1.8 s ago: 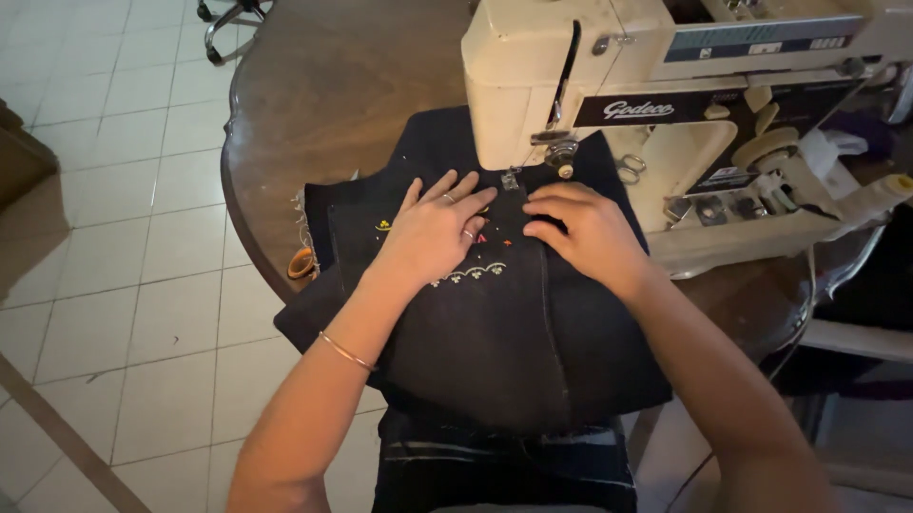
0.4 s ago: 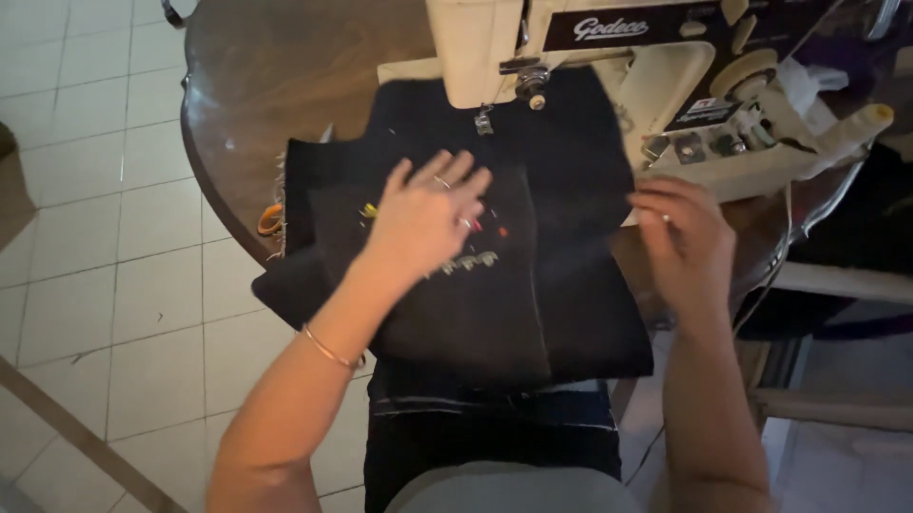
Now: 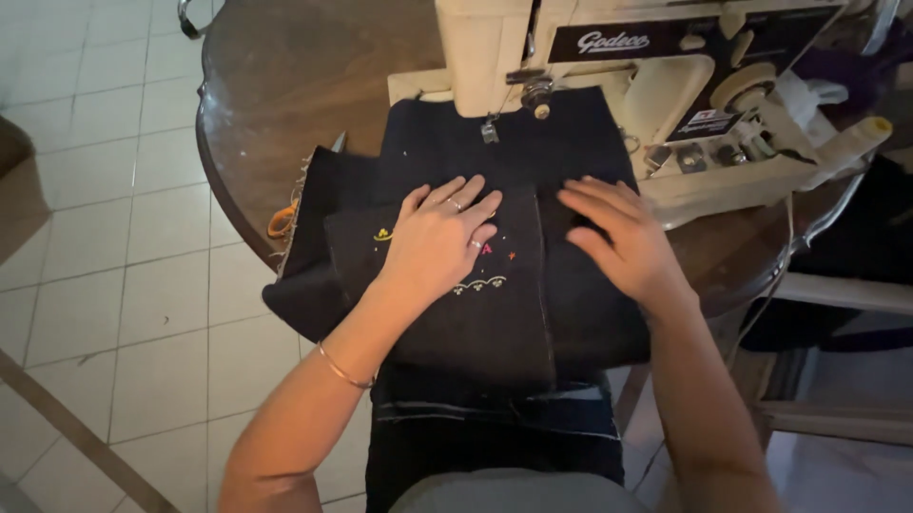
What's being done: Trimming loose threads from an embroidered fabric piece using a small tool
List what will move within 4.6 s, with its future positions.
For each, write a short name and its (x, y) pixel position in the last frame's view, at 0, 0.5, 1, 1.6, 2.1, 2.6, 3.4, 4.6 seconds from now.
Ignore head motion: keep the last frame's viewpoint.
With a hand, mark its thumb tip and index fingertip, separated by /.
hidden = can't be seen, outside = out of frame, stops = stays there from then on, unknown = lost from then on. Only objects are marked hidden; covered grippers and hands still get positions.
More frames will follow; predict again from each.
large dark denim panel: (492, 221) (492, 213) (455, 217) (504, 208) (472, 210) (475, 218) (468, 217) (467, 214)
left hand: (493, 227)/(500, 196) (466, 240)/(476, 205) (458, 243)/(459, 225) (501, 216)/(496, 218) (355, 199)/(355, 183) (379, 240)/(362, 218) (372, 235)/(359, 230) (339, 263)/(327, 234)
right hand: (571, 230)/(561, 194) (578, 203)/(582, 184) (524, 298)/(474, 280) (631, 200)/(648, 181) (518, 232)/(510, 200) (532, 223)/(555, 228) (526, 224)/(540, 229) (530, 215)/(538, 210)

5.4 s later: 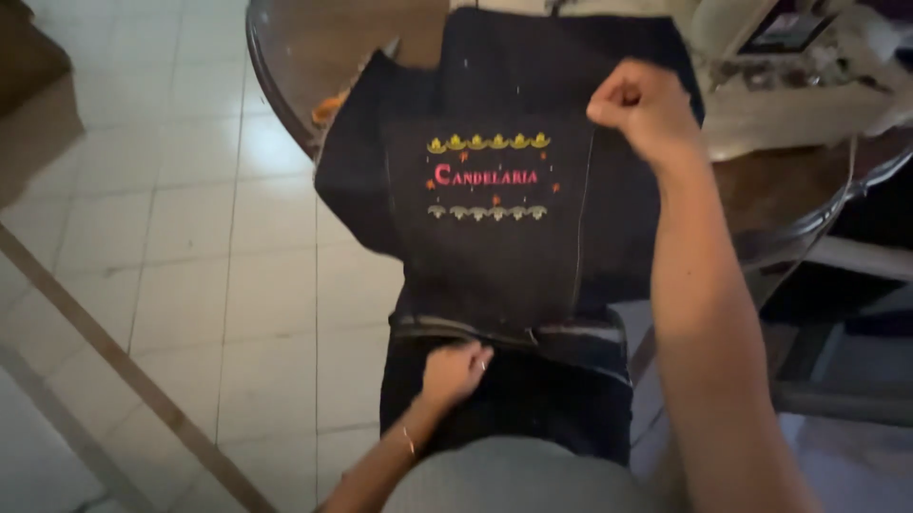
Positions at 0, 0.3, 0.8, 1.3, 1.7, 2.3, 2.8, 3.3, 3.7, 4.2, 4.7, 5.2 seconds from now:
large dark denim panel: (514, 111) (514, 113) (516, 111) (514, 110) (515, 109) (514, 109) (513, 109) (513, 109) (512, 109) (514, 109) (463, 97) (463, 97)
left hand: (490, 352)/(473, 363) (483, 345)/(468, 356) (482, 342)/(468, 351) (482, 341)/(469, 353) (482, 341)/(469, 352) (482, 341)/(468, 353) (481, 341)/(468, 352) (481, 341)/(467, 351) (480, 340)/(467, 351) (480, 340)/(466, 350) (437, 311)/(442, 310) (411, 233)/(403, 247)

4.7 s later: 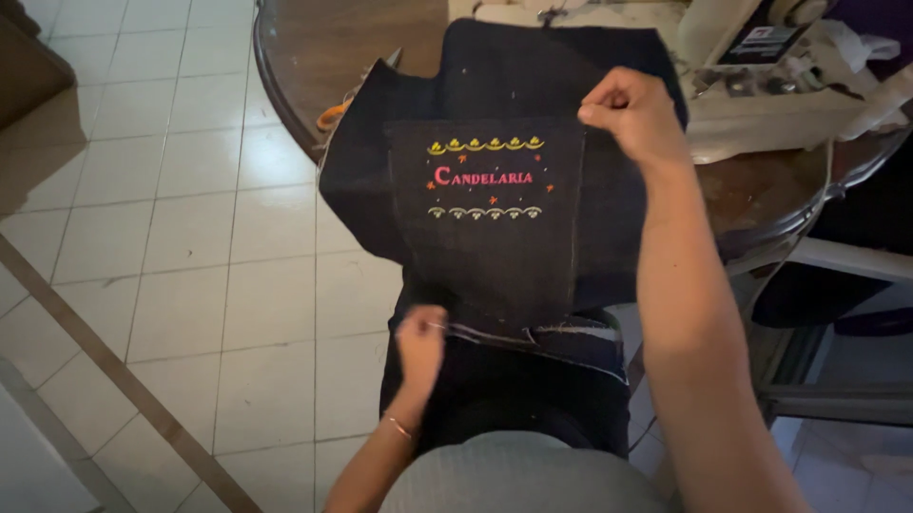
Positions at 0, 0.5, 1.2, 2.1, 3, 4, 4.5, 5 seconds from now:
embroidered denim pocket piece: (485, 212) (486, 213) (494, 211) (490, 210) (493, 210) (509, 207) stops
left hand: (437, 314)/(442, 313) (411, 236)/(404, 249) (562, 124)/(556, 122) (568, 121)/(565, 117) (570, 122)/(580, 107) (565, 107)/(574, 100) (560, 114)/(560, 104) (554, 111)/(560, 107)
right hand: (578, 115)/(586, 107) (578, 113)/(587, 107) (597, 123)/(600, 111) (574, 157)/(590, 141) (569, 167)/(566, 167) (571, 156)/(574, 107) (570, 127)/(574, 115) (583, 116)/(577, 105)

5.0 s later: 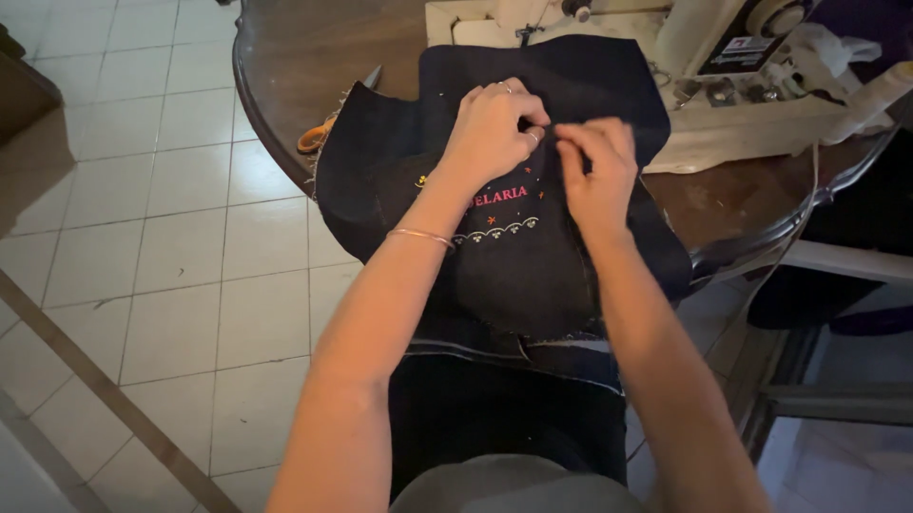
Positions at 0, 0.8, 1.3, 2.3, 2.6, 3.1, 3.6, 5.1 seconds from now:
embroidered denim pocket piece: (496, 231) (484, 226) (490, 224) (507, 233) (500, 237) (491, 242) (491, 201) (506, 247)
large dark denim panel: (435, 131) (487, 115) (490, 89) (413, 189) stops
left hand: (537, 132)/(543, 128) (360, 120)/(324, 102) (374, 87)/(358, 62) (402, 174)/(408, 188) (389, 170)/(372, 200) (380, 165)/(374, 193) (565, 270)/(513, 167) (513, 152)/(520, 158)
right hand: (565, 138)/(559, 128) (546, 127)/(548, 123) (544, 138)/(540, 122) (627, 161)/(651, 151) (645, 166)/(645, 156) (632, 159)/(624, 167) (559, 157)/(560, 161) (579, 247)/(575, 243)

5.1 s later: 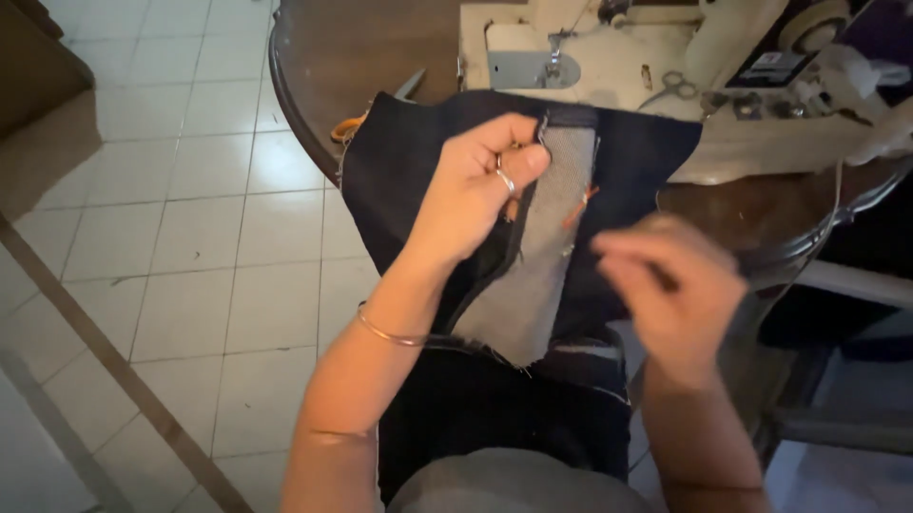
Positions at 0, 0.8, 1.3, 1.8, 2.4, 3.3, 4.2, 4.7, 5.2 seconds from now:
embroidered denim pocket piece: (531, 242) (546, 266) (568, 264) (589, 247) (596, 254) (550, 267) (527, 266) (526, 268) (523, 275)
small metal scissors: (668, 90) (668, 90) (668, 90) (668, 90) (668, 90) (669, 84) (619, 106) (660, 182) (657, 203)
left hand: (545, 151)/(551, 157) (530, 248)/(524, 251) (443, 274)/(441, 271) (396, 258)/(416, 266) (388, 195)/(404, 191) (572, 182)/(580, 183) (556, 203)/(558, 210) (535, 195)/(538, 213) (537, 195)/(527, 228)
right hand: (602, 247)/(598, 242) (606, 151)/(614, 148) (721, 147)/(721, 143) (788, 152)/(782, 175) (744, 171)/(744, 178) (700, 85)/(690, 68) (629, 111)/(631, 111) (648, 197)/(616, 159) (655, 223)/(632, 170)

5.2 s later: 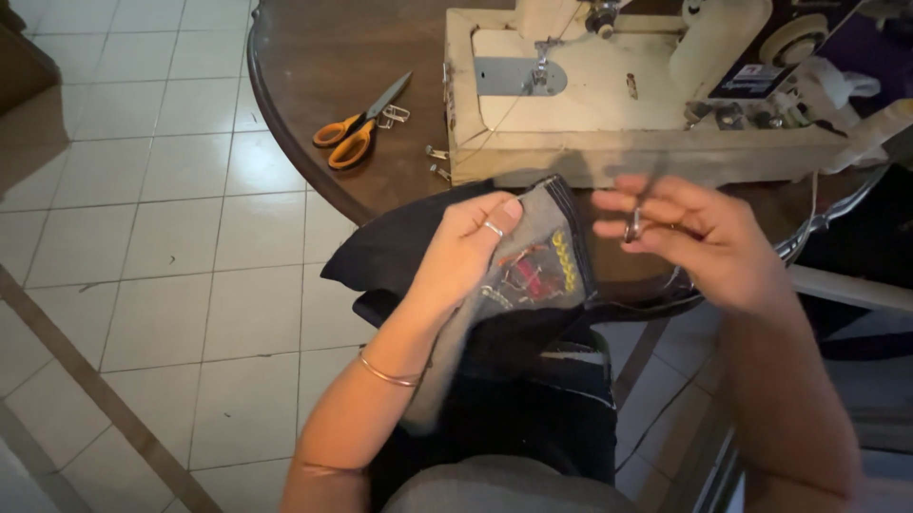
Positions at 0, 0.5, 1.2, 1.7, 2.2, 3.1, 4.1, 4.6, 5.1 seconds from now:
embroidered denim pocket piece: (506, 285) (515, 284) (523, 294) (528, 299) (530, 300) (529, 302) (503, 307) (506, 305) (510, 304)
small metal scissors: (638, 211) (613, 206) (631, 218) (637, 229) (685, 216) (602, 204) (603, 247) (603, 262) (616, 277)
left hand: (520, 204)/(510, 237) (524, 200)/(484, 240) (547, 213)/(504, 248) (556, 218)/(515, 252) (555, 213)/(513, 242) (540, 232)/(538, 239) (488, 199)/(492, 205) (495, 206)/(497, 215) (499, 209)/(500, 215)
right hand: (637, 233)/(613, 179) (643, 231)/(631, 206) (659, 235)/(637, 217) (664, 250)/(656, 247) (685, 261)/(653, 210) (565, 229)/(592, 196) (541, 201)/(541, 196) (619, 259)/(615, 259) (630, 268)/(619, 266)

